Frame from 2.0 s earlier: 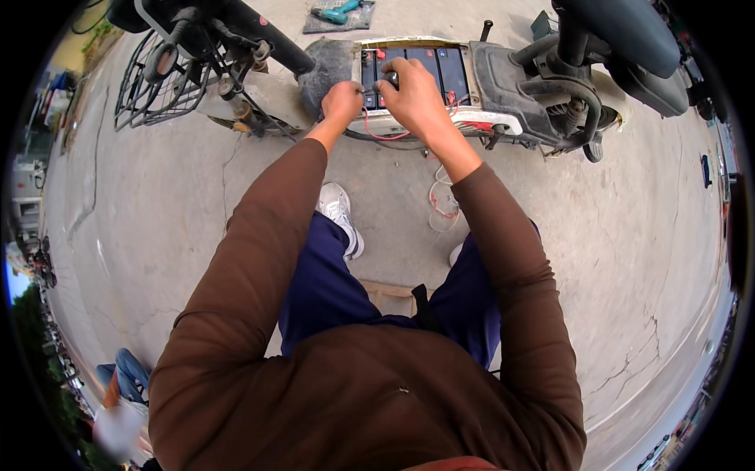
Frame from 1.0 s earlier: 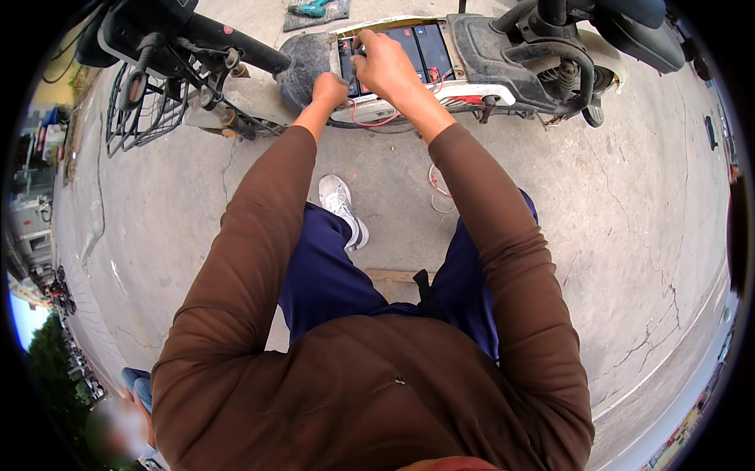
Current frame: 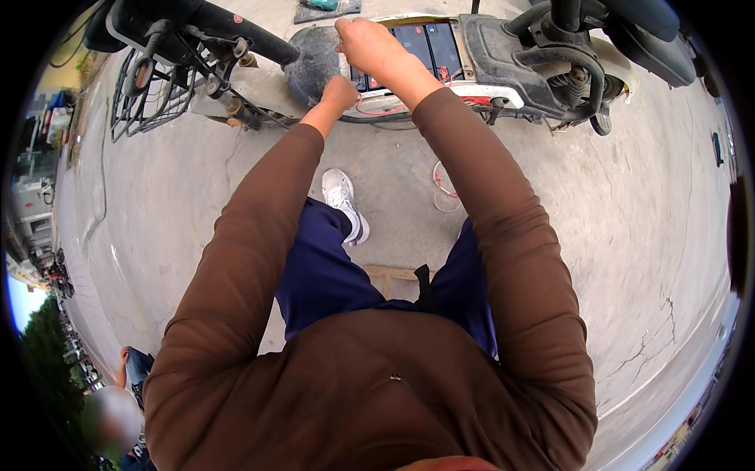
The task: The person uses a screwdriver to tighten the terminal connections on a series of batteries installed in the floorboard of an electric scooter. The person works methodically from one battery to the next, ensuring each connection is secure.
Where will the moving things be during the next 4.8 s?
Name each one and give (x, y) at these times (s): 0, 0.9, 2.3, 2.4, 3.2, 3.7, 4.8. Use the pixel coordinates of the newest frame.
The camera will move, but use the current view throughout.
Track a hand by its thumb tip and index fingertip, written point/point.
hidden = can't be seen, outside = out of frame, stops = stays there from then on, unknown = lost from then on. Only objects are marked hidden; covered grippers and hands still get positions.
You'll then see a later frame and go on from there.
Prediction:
left hand: (356, 92)/(351, 95) (373, 107)/(370, 97) (414, 148)/(415, 143) (413, 149)/(414, 144) (414, 152)/(416, 145) (416, 155)/(419, 149) (427, 152)/(424, 147)
right hand: (339, 46)/(348, 37) (326, 43)/(339, 35) (355, 40)/(348, 25) (356, 37)/(348, 23) (350, 42)/(344, 29) (359, 31)/(361, 17) (347, 37)/(351, 23)

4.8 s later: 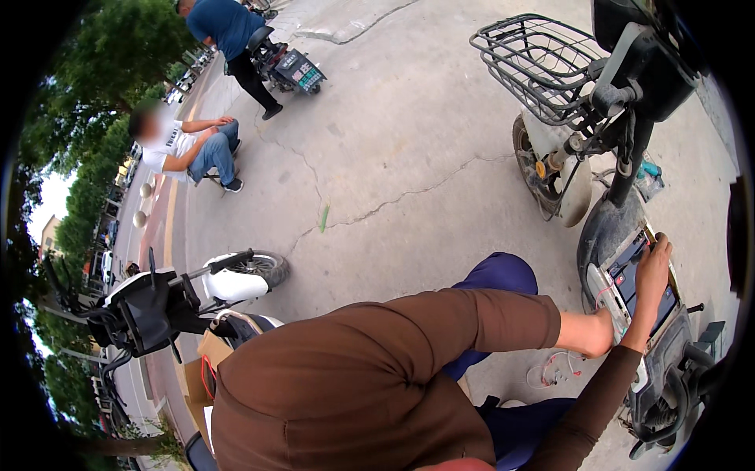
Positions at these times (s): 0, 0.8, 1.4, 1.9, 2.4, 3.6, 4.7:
black-handled screwdriver: (650, 245) (646, 246) (639, 255) (636, 253) (634, 256) (634, 261) (611, 347)
left hand: (583, 350)/(585, 345) (566, 363)/(571, 362) (569, 370)/(569, 370) (573, 360)/(571, 358) (584, 332)/(598, 310) (588, 332)/(585, 327) (559, 359)/(564, 356)
right hand: (650, 244)/(659, 240) (648, 249)/(652, 235) (644, 244)/(652, 239) (640, 243)/(645, 242) (641, 248)/(650, 248) (643, 267)/(652, 261) (611, 351)/(611, 358)

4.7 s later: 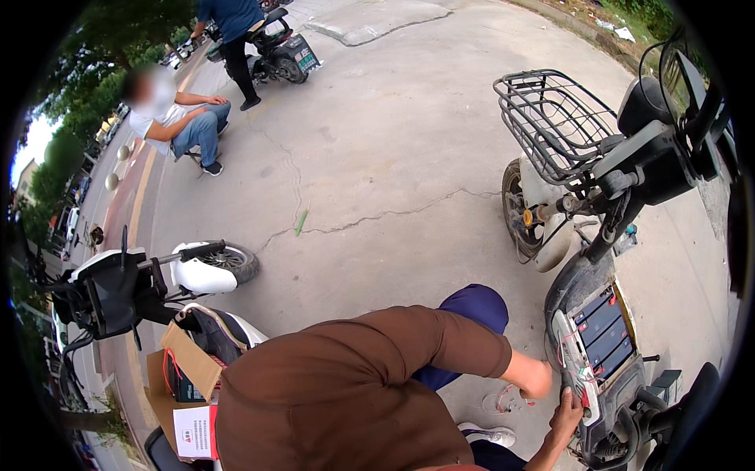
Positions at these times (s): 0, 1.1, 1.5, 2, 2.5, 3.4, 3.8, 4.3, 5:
black-handled screwdriver: (569, 384) (503, 426) (499, 422) (497, 422) (494, 423) (492, 421) (490, 422) (508, 415) (532, 403)
red battery wire with connector: (566, 367) (566, 367) (566, 367) (566, 367) (566, 367) (566, 367) (566, 365) (585, 360) (583, 369)
left hand: (519, 390)/(523, 388) (519, 403)/(522, 401) (525, 396)/(528, 394) (522, 399)/(526, 397) (525, 398)/(527, 396) (506, 374)/(509, 367) (534, 354)/(541, 351) (568, 345)/(571, 340) (583, 369)/(576, 364)
right hand: (569, 387)/(568, 394) (504, 434)/(518, 427) (497, 433)/(515, 425) (494, 433)/(512, 428) (491, 434)/(510, 433) (488, 433)/(501, 433) (484, 429)/(495, 430) (498, 416)/(506, 418) (529, 412)/(532, 421)

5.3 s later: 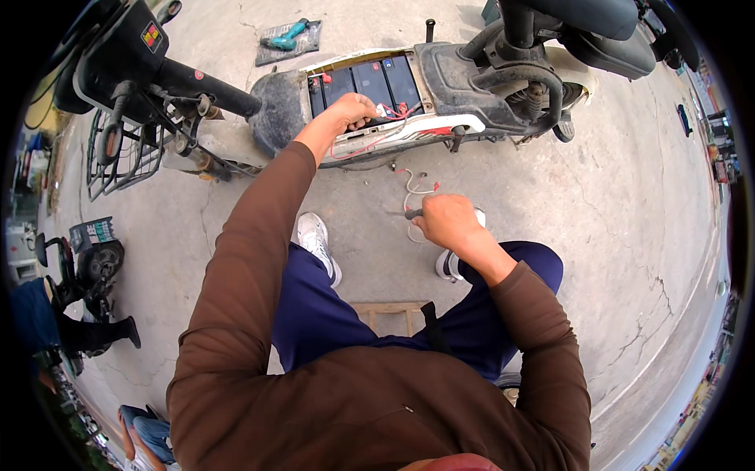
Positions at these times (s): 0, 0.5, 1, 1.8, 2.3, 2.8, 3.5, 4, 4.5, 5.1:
black-handled screwdriver: (410, 213) (402, 198) (403, 202) (396, 209) (395, 218) (394, 193) (413, 119) (426, 118) (426, 112) (425, 94)
red battery wire with connector: (377, 127) (370, 138) (370, 138) (372, 136) (393, 127) (353, 144) (361, 139) (374, 125) (379, 128) (382, 125)
left hand: (383, 115)/(377, 116) (373, 123)/(371, 118) (373, 122)/(377, 117) (385, 123)/(378, 119) (389, 117)/(390, 113) (372, 133)/(362, 126) (349, 156)/(342, 141) (367, 147)/(358, 147) (367, 141)/(353, 132) (360, 127)/(357, 122)
right hand: (418, 222)/(434, 217) (418, 204)/(436, 202) (415, 209)/(433, 205) (409, 218)/(426, 212) (413, 221)/(427, 212) (406, 182)/(421, 180) (405, 119)/(409, 117) (408, 90)/(407, 98) (415, 112)/(419, 110) (413, 106)/(418, 105)

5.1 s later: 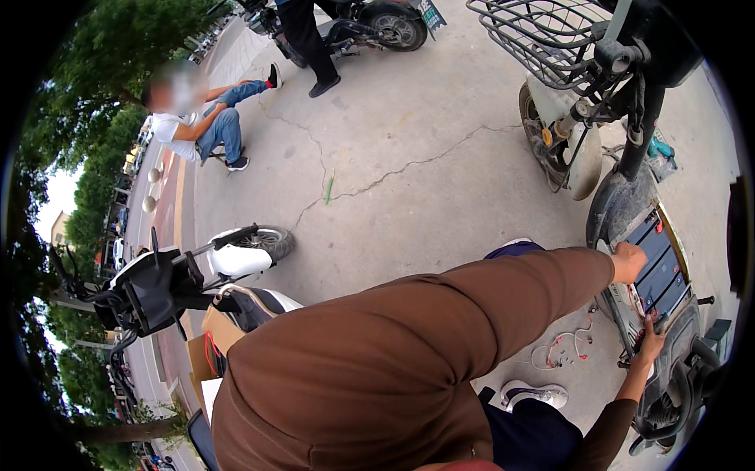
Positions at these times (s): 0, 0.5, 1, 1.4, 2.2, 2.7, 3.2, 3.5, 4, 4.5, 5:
black-handled screwdriver: (661, 321) (661, 322) (657, 312) (666, 315) (663, 313) (667, 307) (667, 313) (663, 316) (662, 314) (676, 326) (667, 355)
red battery wire with connector: (638, 301) (639, 304) (637, 299) (638, 301) (638, 300) (634, 295) (647, 307) (651, 316) (651, 318) (644, 308) hidden
left hand: (628, 276)/(629, 270) (629, 271)/(631, 268) (629, 276)/(631, 265) (630, 275)/(627, 267) (629, 270)/(626, 256) (624, 261)/(625, 257) (641, 308)/(644, 304) (642, 322)/(646, 321) (641, 324)/(642, 326) (627, 264)/(629, 263) (627, 252)/(629, 253)
right hand: (650, 315)/(651, 318) (651, 315)/(652, 319) (651, 312)/(652, 315) (658, 311)/(657, 319) (653, 315)/(655, 319) (656, 316)/(658, 315) (652, 323)/(656, 322) (651, 328)/(656, 328) (653, 326)/(657, 323) (663, 332)/(664, 333) (656, 348)/(655, 347)

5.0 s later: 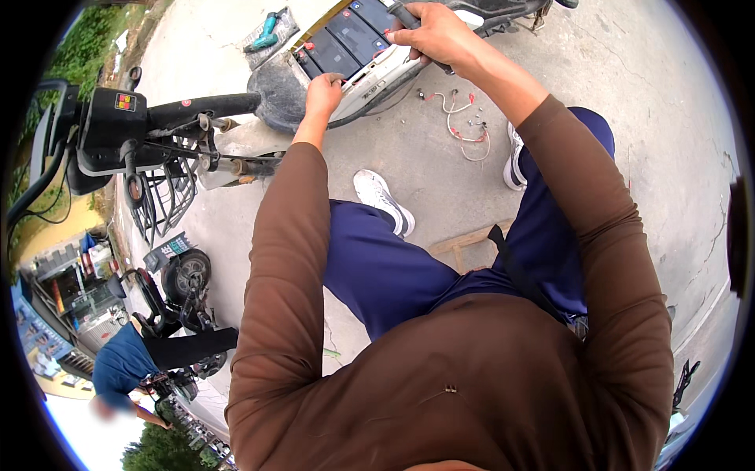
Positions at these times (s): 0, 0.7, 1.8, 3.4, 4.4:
black-handled screwdriver: (401, 13) (391, 21) (408, 61) (460, 60) hidden
left hand: (338, 81)/(342, 75) (340, 88)/(342, 83) (397, 82)/(391, 80) (398, 107)/(393, 109) (332, 42)/(337, 51)
right hand: (393, 37)/(397, 35) (389, 30)/(390, 25) (373, 42)/(370, 52) (418, 44)/(416, 54) (437, 181)/(444, 185)

